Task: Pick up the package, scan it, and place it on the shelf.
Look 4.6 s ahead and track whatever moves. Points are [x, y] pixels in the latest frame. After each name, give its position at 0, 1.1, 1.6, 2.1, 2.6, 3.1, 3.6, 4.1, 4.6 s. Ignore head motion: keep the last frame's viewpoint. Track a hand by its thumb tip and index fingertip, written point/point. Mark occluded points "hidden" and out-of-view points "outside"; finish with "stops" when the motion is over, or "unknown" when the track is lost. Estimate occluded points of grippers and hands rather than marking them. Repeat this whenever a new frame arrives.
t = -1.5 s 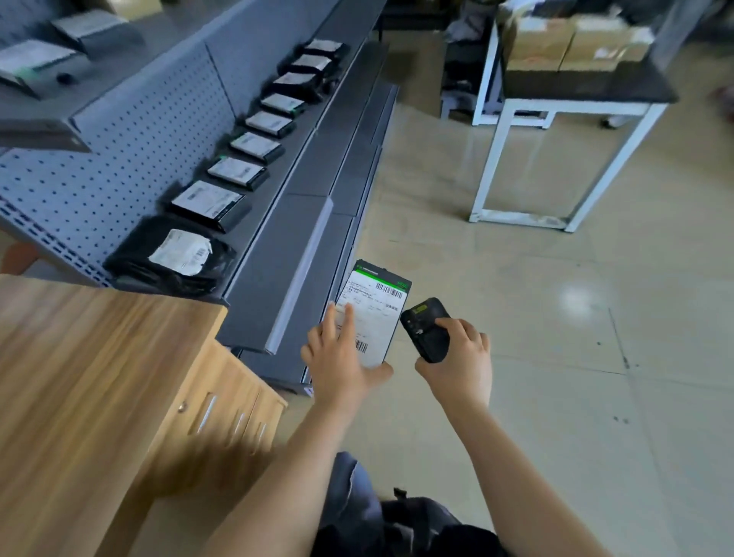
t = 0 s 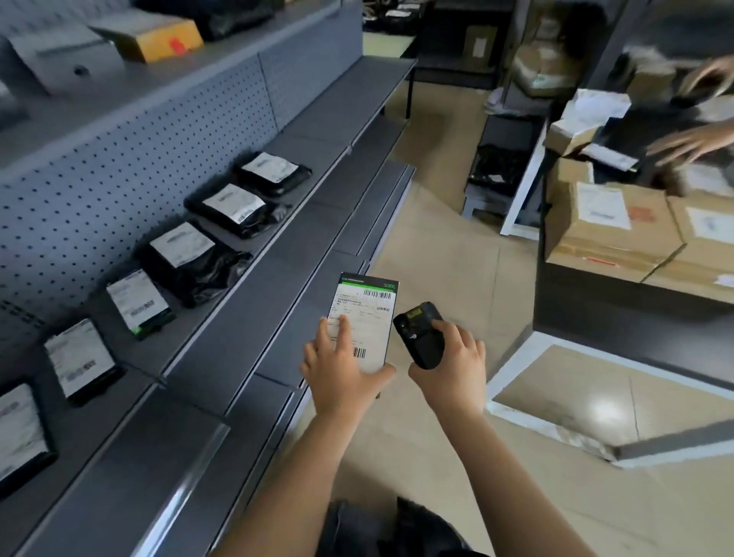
black handheld scanner: [420, 333] [356, 131] [321, 117] [322, 113] [298, 158] [280, 274] [253, 445] outside outside
flat black box with green stripe and white label: [361, 323] [325, 120] [305, 113] [308, 110] [309, 113] hidden hidden hidden hidden
left hand: [390, 364]/[343, 316] [346, 144]/[311, 131] [323, 128]/[290, 128] [320, 128]/[296, 132] [312, 172]/[287, 180] [311, 290]/[287, 315] [297, 438]/[290, 500] outside unknown
right hand: [421, 364]/[437, 320] [358, 145]/[362, 128] [330, 129]/[321, 116] [331, 123]/[320, 110] [314, 168]/[295, 156] [306, 274]/[272, 271] [279, 421]/[232, 448] outside outside

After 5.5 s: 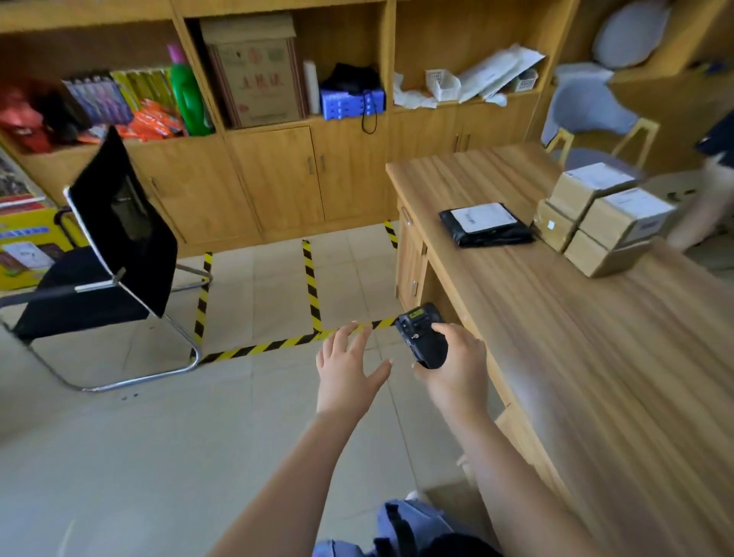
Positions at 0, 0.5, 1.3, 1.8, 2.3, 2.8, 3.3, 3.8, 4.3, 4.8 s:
black handheld scanner: [423, 334] [497, 254] [523, 236] [533, 213] [543, 206] [544, 284] [485, 386] outside outside hidden
black plastic mailer with white label: [485, 224] [485, 224] [483, 224] [487, 199] [489, 193] [508, 240] [523, 322] outside outside hidden
left hand: [389, 355]/[369, 322] [458, 261]/[448, 240] [483, 240]/[485, 206] [462, 222]/[492, 184] [476, 216]/[500, 173] [491, 261]/[521, 225] [481, 332]/[557, 321] [421, 527]/outside outside unknown
right hand: [416, 366]/[434, 328] [484, 271]/[511, 247] [506, 246]/[544, 231] [538, 234]/[538, 207] [554, 216]/[549, 192] [515, 296]/[558, 284] [453, 375]/[491, 396] outside outside unknown

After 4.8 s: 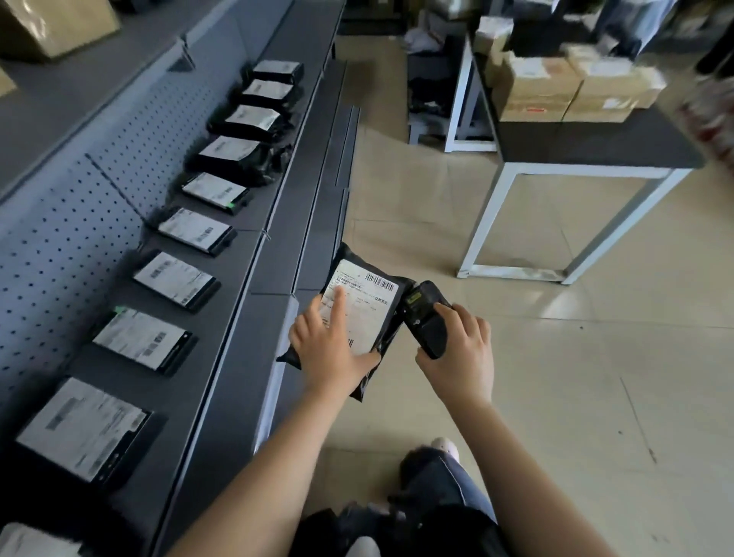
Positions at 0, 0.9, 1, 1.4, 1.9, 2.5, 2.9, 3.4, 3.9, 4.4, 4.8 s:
black handheld scanner: [428, 318] [425, 121] [418, 104] [398, 66] [385, 32] [346, 27] [306, 23] [299, 27] [335, 38] [363, 74] [373, 98]
black plastic mailer with white label: [353, 315] [378, 150] [375, 134] [360, 96] [353, 65] [324, 66] [290, 67] [283, 75] [284, 74] [284, 74] hidden
left hand: [378, 353]/[340, 289] [404, 140]/[372, 110] [398, 121]/[367, 93] [379, 79]/[353, 54] [376, 43]/[347, 27] [347, 35]/[319, 27] [312, 34]/[287, 30] [302, 37]/[285, 43] [348, 40]/[342, 48] [385, 74]/[387, 86] [398, 97]/[406, 107]
right hand: [428, 353]/[437, 307] [430, 141]/[430, 115] [422, 123]/[422, 98] [401, 82]/[402, 60] [392, 46]/[387, 26] [357, 38]/[346, 23] [320, 34]/[305, 20] [309, 34]/[295, 23] [346, 42]/[328, 35] [371, 76]/[356, 71] [380, 100]/[364, 95]

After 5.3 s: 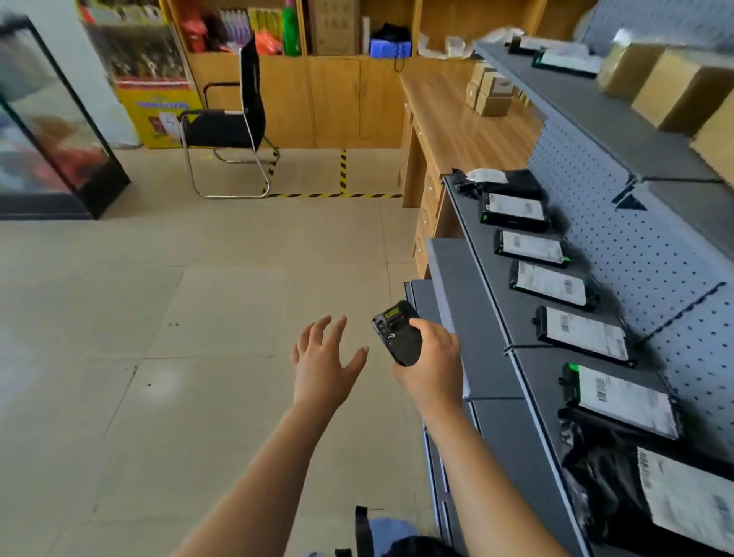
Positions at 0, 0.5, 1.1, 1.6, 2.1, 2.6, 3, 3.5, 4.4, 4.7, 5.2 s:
black handheld scanner: [399, 332] [359, 237] [335, 160] [367, 107] [391, 83] [425, 83] [462, 78] [476, 82] [465, 71] [453, 72] [440, 64]
small cardboard box with white label: [484, 74] [484, 74] [484, 74] [484, 74] [484, 74] [484, 74] [484, 74] [488, 71] [475, 73] [455, 78] [439, 80]
left hand: [364, 344]/[341, 314] [333, 239]/[318, 223] [311, 156]/[302, 146] [348, 108]/[340, 101] [377, 82]/[375, 74] [415, 78]/[418, 72] [450, 72]/[454, 66] [481, 65]/[485, 57] [457, 72]/[478, 55] [434, 76]/[457, 61] [417, 77]/[441, 64]
right hand: [396, 359]/[412, 321] [355, 256]/[367, 229] [331, 172]/[343, 154] [362, 118]/[373, 102] [386, 92]/[398, 81] [417, 89]/[432, 81] [452, 84]/[468, 77] [464, 86]/[481, 82] [453, 77]/[469, 69] [442, 81]/[455, 70] [438, 68]/[445, 59]

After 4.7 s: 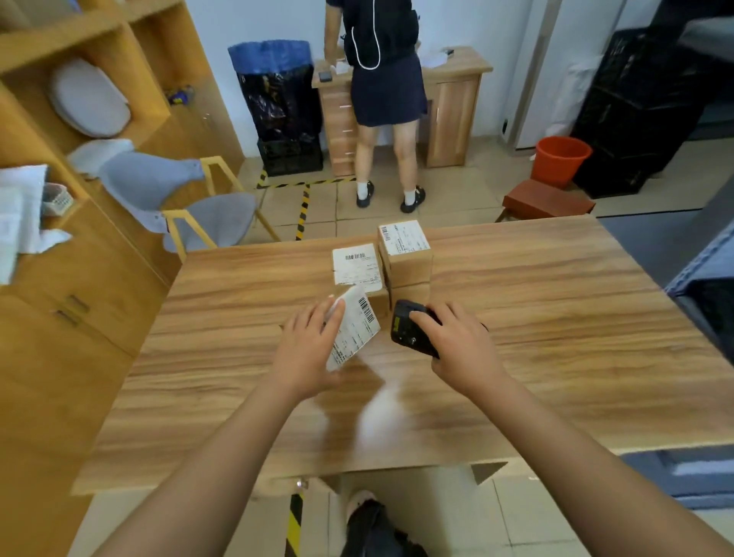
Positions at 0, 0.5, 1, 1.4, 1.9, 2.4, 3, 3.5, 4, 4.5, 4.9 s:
black handheld scanner: [419, 328] [427, 360] [421, 371] [500, 469] outside outside outside outside outside outside outside
small cardboard box with white label: [346, 327] [333, 371] [361, 351] [449, 400] outside outside outside outside outside outside outside
left hand: [342, 383]/[336, 306] [319, 443]/[320, 352] [374, 394]/[336, 327] [452, 462]/[438, 377] outside outside outside outside outside outside outside
right hand: [446, 366]/[420, 322] [449, 370]/[415, 339] [416, 408]/[440, 354] [477, 498]/[534, 465] outside outside outside outside outside outside outside

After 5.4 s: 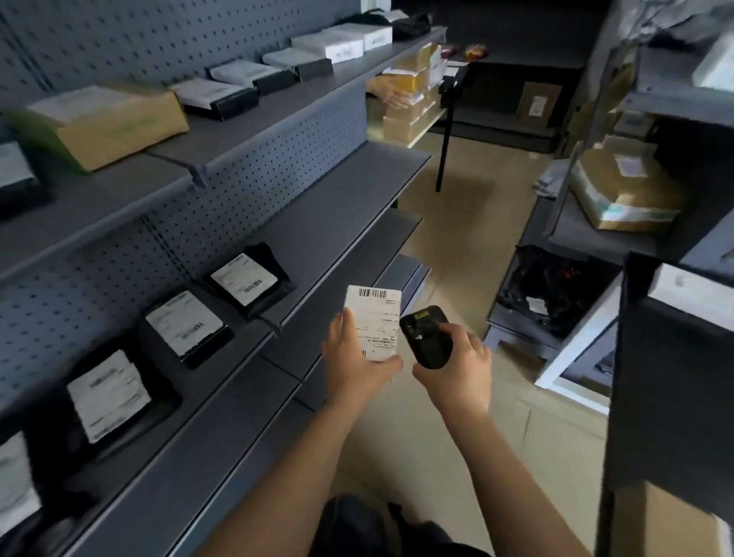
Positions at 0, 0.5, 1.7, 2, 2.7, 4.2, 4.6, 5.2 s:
black handheld scanner: [427, 336] [382, 242] [323, 196] [311, 244] [215, 545] hidden hidden hidden
small cardboard box with white label: [372, 323] [342, 243] [296, 213] [296, 213] hidden hidden hidden hidden
left hand: [396, 357]/[351, 306] [368, 259]/[319, 240] [325, 224]/[286, 226] [327, 275]/[287, 284] [273, 548]/outside unknown
right hand: [423, 365]/[442, 326] [385, 263]/[388, 235] [336, 210]/[321, 188] [330, 257]/[302, 233] [258, 523]/[188, 537] unknown

